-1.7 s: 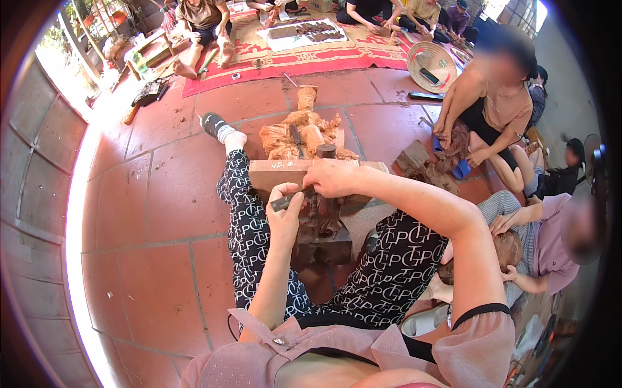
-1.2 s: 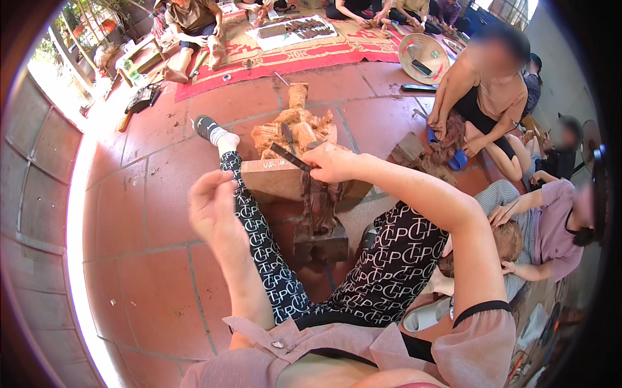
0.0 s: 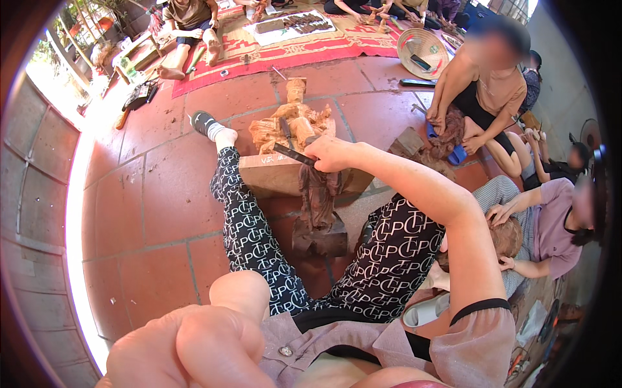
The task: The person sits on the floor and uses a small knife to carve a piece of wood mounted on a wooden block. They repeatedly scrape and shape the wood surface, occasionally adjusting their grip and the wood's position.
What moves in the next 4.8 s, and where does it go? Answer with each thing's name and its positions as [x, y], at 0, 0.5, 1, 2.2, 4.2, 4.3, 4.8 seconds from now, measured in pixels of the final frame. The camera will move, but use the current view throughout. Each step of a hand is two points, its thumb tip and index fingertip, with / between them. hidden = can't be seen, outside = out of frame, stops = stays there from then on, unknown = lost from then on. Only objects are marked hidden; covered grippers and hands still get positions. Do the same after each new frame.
flat metal carving knife: [296, 156] [310, 125] [324, 133] [323, 136] [335, 137] [336, 131] [349, 128]
dark brown wooden statue: [319, 203] [318, 204] [316, 204] [317, 202] [317, 198] [320, 198] [327, 190]
right hand: [321, 162]/[316, 162] [311, 151]/[312, 148] [310, 153]/[315, 148] [312, 154]/[316, 150] [322, 154]/[326, 151] [321, 147]/[326, 145] [333, 144]/[339, 143]

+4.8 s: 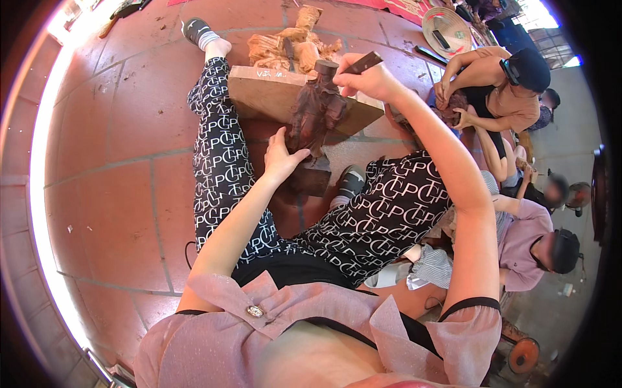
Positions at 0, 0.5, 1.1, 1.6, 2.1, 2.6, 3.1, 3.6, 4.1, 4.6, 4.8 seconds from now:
flat metal carving knife: [358, 68] [368, 54] [359, 76] [353, 71] [345, 68] [353, 70] [350, 70] [339, 69] [337, 63] [353, 59] [348, 67]
right hand: [337, 78]/[343, 80] [341, 64]/[342, 65] [333, 89]/[334, 89] [333, 80]/[333, 87] [328, 82]/[330, 90] [334, 83]/[334, 89] [331, 81]/[334, 77] [325, 80]/[330, 73] [324, 79]/[331, 70] [326, 67]/[332, 67] [328, 78]/[335, 73]

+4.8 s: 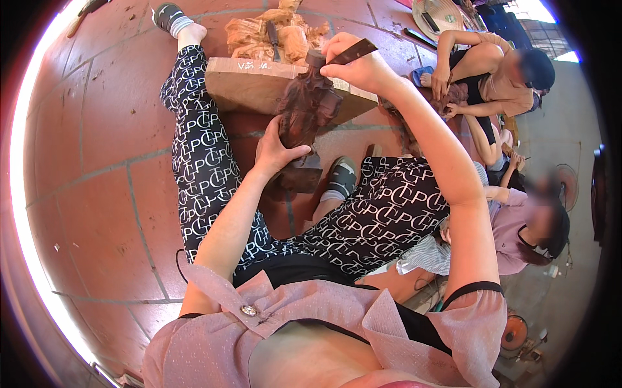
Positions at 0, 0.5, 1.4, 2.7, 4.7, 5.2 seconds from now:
flat metal carving knife: [347, 56] [337, 44] [320, 45] [316, 88] [319, 75] [317, 56]
right hand: [325, 67]/[332, 62] [318, 65]/[326, 58] [315, 56]/[317, 42] [300, 86]/[304, 80] [299, 84]/[307, 74] [302, 72]/[313, 70]

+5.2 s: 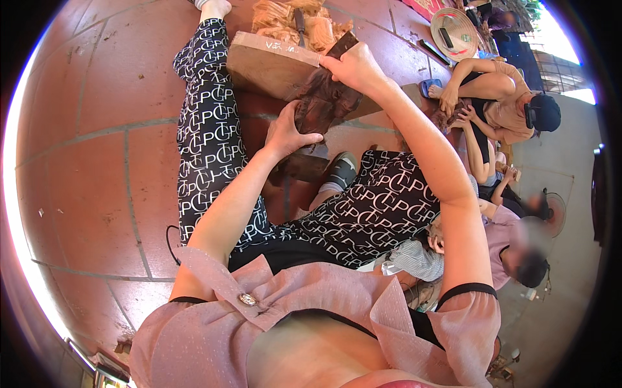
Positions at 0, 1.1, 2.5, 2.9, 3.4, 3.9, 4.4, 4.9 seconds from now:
flat metal carving knife: [337, 50] [379, 74] [353, 81] [355, 78] [352, 78] [354, 78] [351, 79] [346, 76]
dark brown wooden statue: [318, 113] [311, 107] [299, 106] stops
left hand: [319, 139]/[296, 101] [317, 90]/[293, 83] [301, 103]/[287, 98] stops
right hand: [321, 63]/[331, 63] [353, 77]/[357, 81] [329, 76]/[326, 78] [330, 75]/[329, 78] [328, 77]/[329, 76] [330, 76]/[331, 77] [328, 76]/[329, 77] [319, 74]/[321, 75]

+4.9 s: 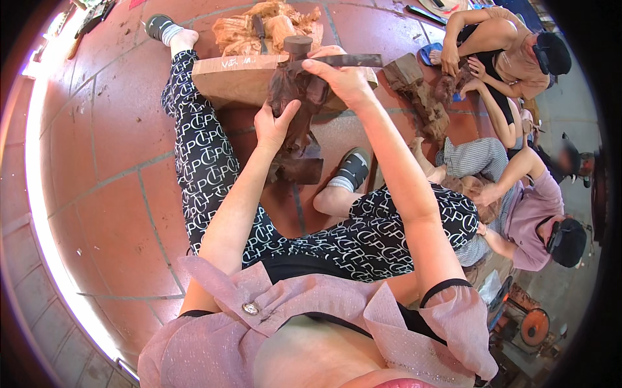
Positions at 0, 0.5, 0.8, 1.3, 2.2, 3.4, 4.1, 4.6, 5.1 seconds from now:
flat metal carving knife: [340, 61] [330, 63] [332, 59] [331, 59] [333, 63] [244, 133] [283, 104] [274, 112] [275, 108]
left hand: [297, 103]/[281, 97] [297, 103]/[281, 98] [297, 103]/[281, 98] [296, 102]/[280, 98] [294, 101]/[274, 94] [243, 131]/[251, 125] [289, 107]/[292, 103] [282, 115]/[284, 111] [282, 114]/[283, 110]
right hand: [306, 66]/[310, 66] [300, 64]/[304, 65] [301, 61]/[306, 61] [300, 64]/[306, 64] [308, 60]/[312, 61] [270, 128]/[277, 121] [303, 89]/[290, 90] [293, 93]/[282, 101] [291, 91]/[281, 100]

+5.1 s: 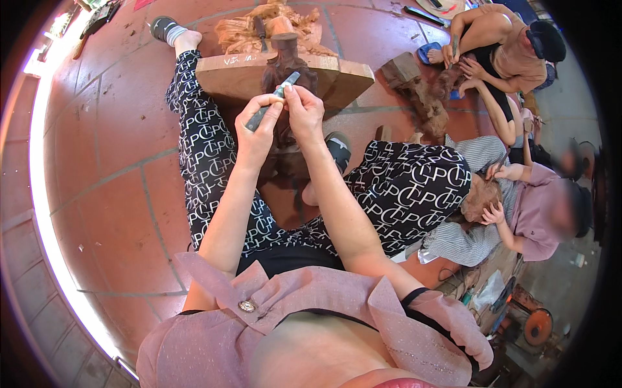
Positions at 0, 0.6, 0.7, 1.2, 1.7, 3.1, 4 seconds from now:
flat metal carving knife: [273, 101] [264, 102] [262, 105] [262, 106] [268, 105] [263, 106] [256, 110]
left hand: [279, 105]/[280, 102] [269, 105]/[270, 99] [268, 106]/[269, 101] [269, 107]/[270, 102] [271, 108]/[271, 101] [264, 109]/[264, 104] [262, 113]/[262, 108]
right hand: [288, 86]/[279, 95] [280, 87]/[272, 94] [280, 88]/[272, 95] [280, 88]/[272, 92] [283, 88]/[274, 89] [279, 87]/[272, 95] [274, 92]/[270, 99]

